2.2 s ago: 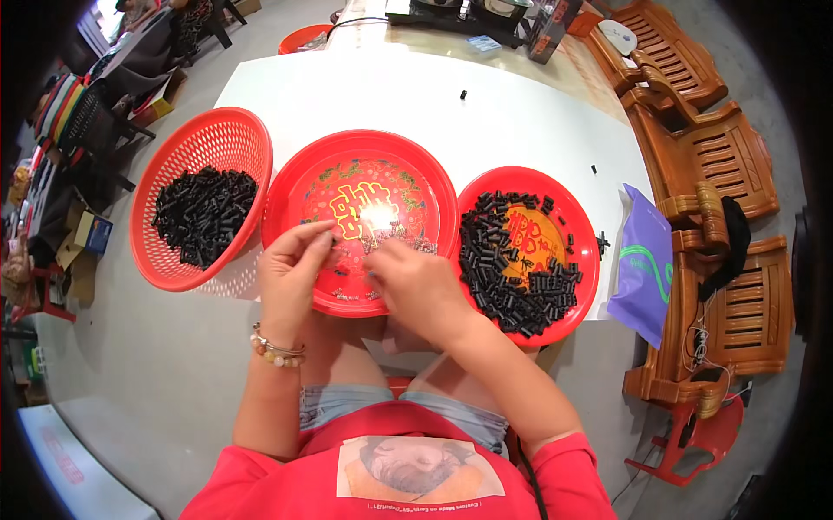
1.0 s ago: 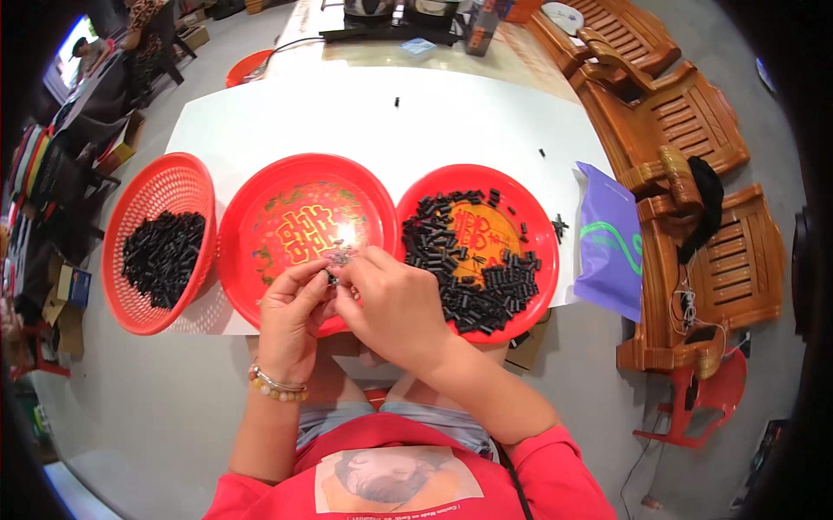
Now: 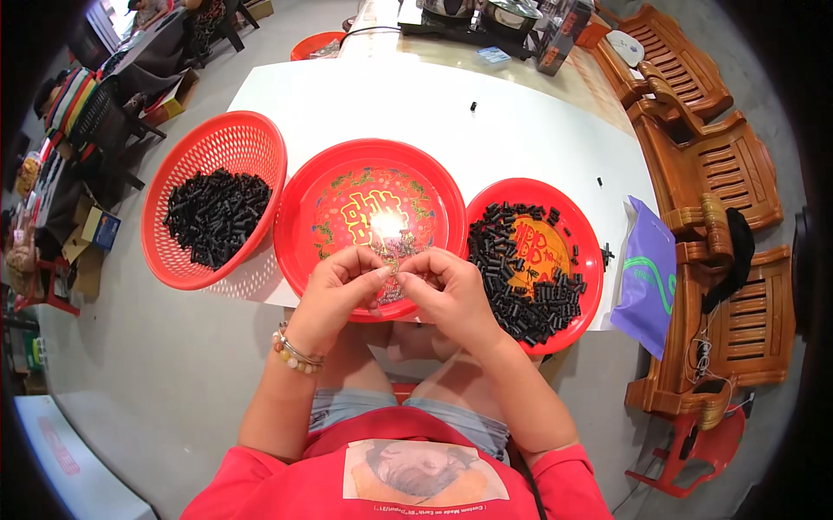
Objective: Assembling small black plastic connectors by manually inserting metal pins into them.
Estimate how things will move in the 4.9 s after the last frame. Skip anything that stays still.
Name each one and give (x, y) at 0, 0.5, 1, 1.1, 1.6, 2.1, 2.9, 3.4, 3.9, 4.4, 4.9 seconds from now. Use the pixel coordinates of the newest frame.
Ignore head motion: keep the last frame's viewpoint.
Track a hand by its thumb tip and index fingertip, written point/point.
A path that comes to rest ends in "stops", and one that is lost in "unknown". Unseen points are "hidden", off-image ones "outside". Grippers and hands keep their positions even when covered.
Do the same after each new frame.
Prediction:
small black plastic connector: (378, 265) (380, 263) (401, 271) (396, 268) (382, 260) (412, 260) (438, 286) (438, 285) (444, 288) (438, 298) (444, 325)
small black plastic cap: hidden hidden hidden hidden hidden hidden (444, 301) (443, 296) (444, 302) (437, 311) (440, 338)
left hand: (384, 272)/(385, 271) (369, 255)/(380, 244) (388, 265)/(398, 251) (383, 264)/(395, 250) (368, 257)/(384, 240) (398, 259)/(412, 240) (424, 278)/(433, 267) (425, 278)/(432, 267) (439, 282)/(443, 265) (429, 285)/(436, 260) (442, 315)/(459, 279)
right hand: (404, 278)/(404, 277) (401, 286)/(401, 282) (415, 276)/(420, 275) (411, 278)/(417, 272) (526, 228)/(526, 223) (548, 238)/(551, 240) (450, 306)/(457, 299) (449, 306)/(455, 298) (456, 299)/(438, 290) (442, 329)/(463, 292) (432, 343)/(443, 306)

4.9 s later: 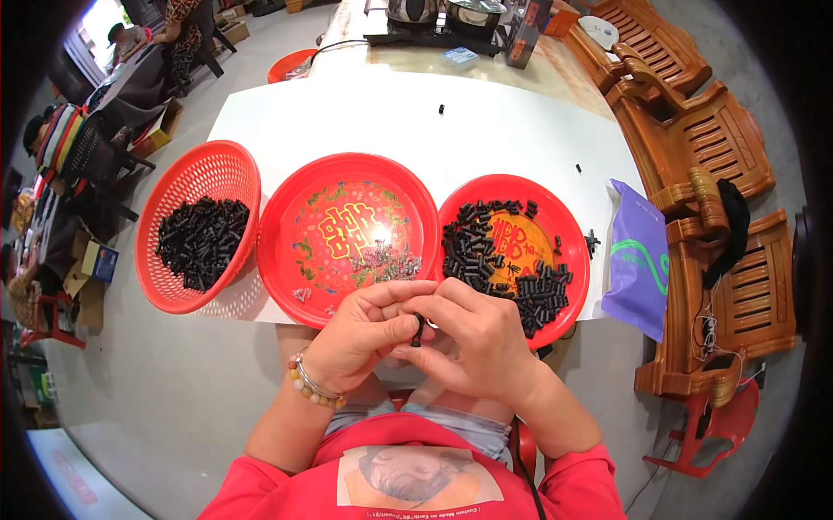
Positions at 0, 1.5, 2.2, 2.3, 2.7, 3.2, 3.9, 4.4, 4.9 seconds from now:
small black plastic connector: (418, 329) (411, 309) hidden hidden hidden hidden hidden hidden hidden
small black plastic connector: hidden hidden hidden hidden (452, 303) (403, 315) (288, 266) (291, 270) (313, 264)
left hand: (415, 319)/(432, 282) (401, 313)/(402, 263) (228, 233)/(222, 218) (254, 240)/(252, 224) (429, 316)/(430, 296) (399, 311)/(408, 303) (273, 260)/(281, 256) (276, 263)/(286, 258) (297, 259)/(306, 250)
right hand: (407, 347)/(414, 310) (404, 329)/(418, 304) (552, 245)/(561, 243) (554, 244)/(561, 243) (463, 308)/(463, 300) (477, 275)/(475, 265) (512, 248)/(513, 244) (346, 306)/(346, 302) (355, 278)/(355, 267)

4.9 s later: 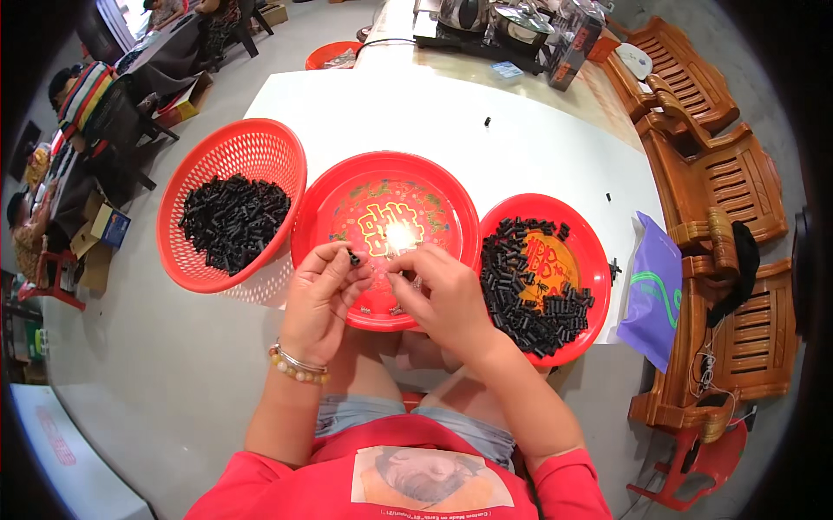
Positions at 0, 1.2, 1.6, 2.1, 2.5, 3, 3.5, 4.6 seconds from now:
small black plastic connector: (353, 259) (413, 278) (434, 291) (439, 293) (440, 297) (445, 330) (440, 346) (455, 340)
small metal pin: (383, 268) (427, 284) hidden hidden hidden hidden hidden hidden
left hand: (338, 251)/(347, 243) (394, 273)/(404, 263) (413, 285)/(422, 271) (424, 290)/(432, 272) (426, 289)/(436, 269) (442, 315)/(442, 256) (439, 334)/(456, 291) (447, 383)/(470, 309)
right hand: (396, 278)/(397, 267) (439, 290)/(437, 274) (435, 305)/(451, 294) (433, 312)/(457, 305) (431, 315)/(453, 306) (434, 350)/(462, 312) (427, 356)/(458, 340) (443, 342)/(464, 332)

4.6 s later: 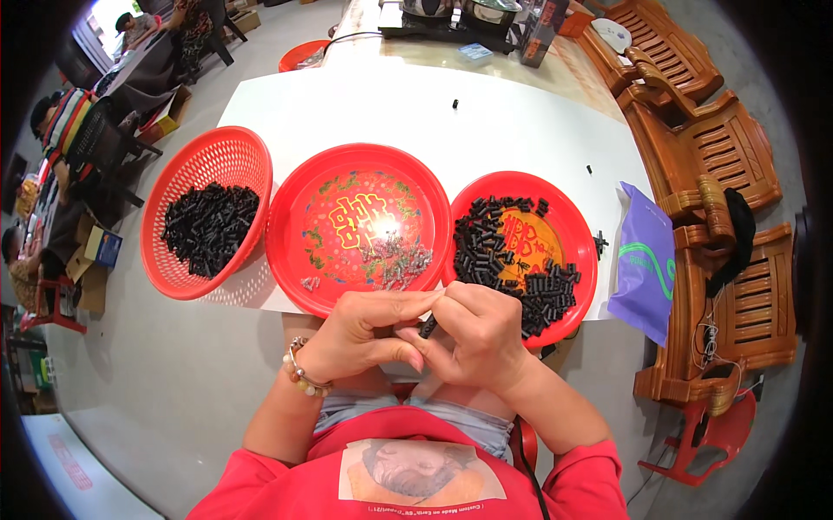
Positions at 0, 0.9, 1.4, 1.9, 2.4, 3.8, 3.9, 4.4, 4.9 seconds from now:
small black plastic connector: hidden hidden (576, 273) (428, 291) (305, 253) (349, 257) (357, 257) (358, 253) (369, 261)
small metal pin: hidden hidden hidden hidden (419, 258) (351, 254) (359, 253) hidden hidden
left hand: (424, 370)/(441, 293) (208, 230)/(208, 212) (271, 233)/(270, 215) (424, 300)/(426, 278) (306, 257)/(313, 243) (335, 257)/(343, 246) (342, 258)/(350, 246) (344, 254)/(351, 243) (352, 257)/(366, 243)
right hand: (416, 329)/(436, 317) (577, 266)/(579, 261) (576, 281)/(582, 270) (442, 306)/(436, 281) (431, 266)/(428, 257) (369, 259)/(370, 254) (374, 259)/(374, 254) (386, 286)/(376, 238) (533, 214)/(546, 222)

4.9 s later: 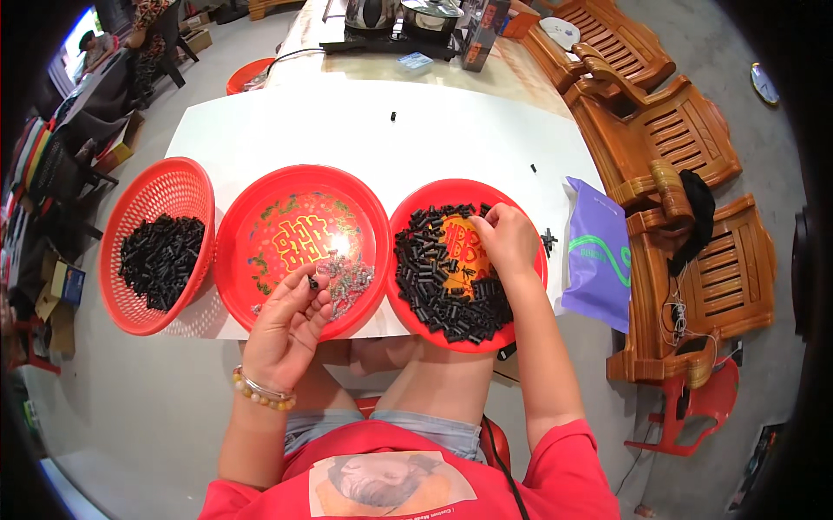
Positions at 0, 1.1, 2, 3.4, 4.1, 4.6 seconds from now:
small black plastic connector: (312, 283) (358, 299) (360, 306) (376, 339) (376, 353) (368, 348)
left hand: (294, 282)/(308, 266) (339, 299)/(354, 277) (344, 306)/(356, 283) (366, 330)/(373, 277) (369, 340)/(384, 293) (337, 303)/(406, 306)
right hand: (477, 218)/(491, 225) (381, 325)/(375, 309) (377, 331)/(372, 320) (367, 360)/(370, 312) (367, 361)/(393, 344) (358, 355)/(381, 342)

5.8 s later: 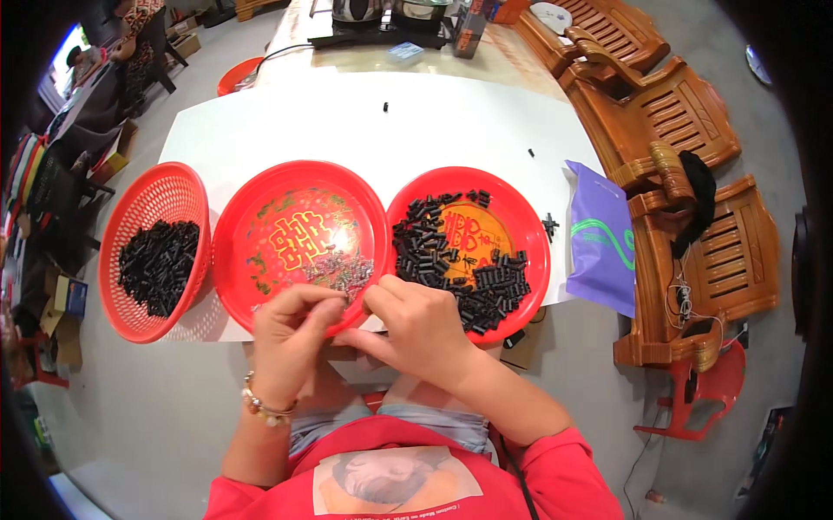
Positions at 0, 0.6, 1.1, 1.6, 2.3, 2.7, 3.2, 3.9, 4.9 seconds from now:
small black plastic connector: hidden hidden hidden hidden hidden (395, 298) (249, 286) (246, 292) (290, 287)
left hand: (329, 302)/(333, 295) (173, 277)/(162, 261) (158, 274)/(154, 261) (182, 277)/(180, 263) (311, 307)/(313, 298) (350, 301)/(371, 296) (240, 289)/(241, 272) (235, 292)/(238, 275) (272, 283)/(282, 273)
right hand: (353, 323)/(382, 307) (491, 205)/(494, 201) (503, 205)/(509, 207) (508, 240)/(509, 237) (497, 253)/(501, 250) (408, 289)/(407, 282) (325, 305)/(323, 298) (317, 318)/(316, 317) (306, 300)/(308, 291)

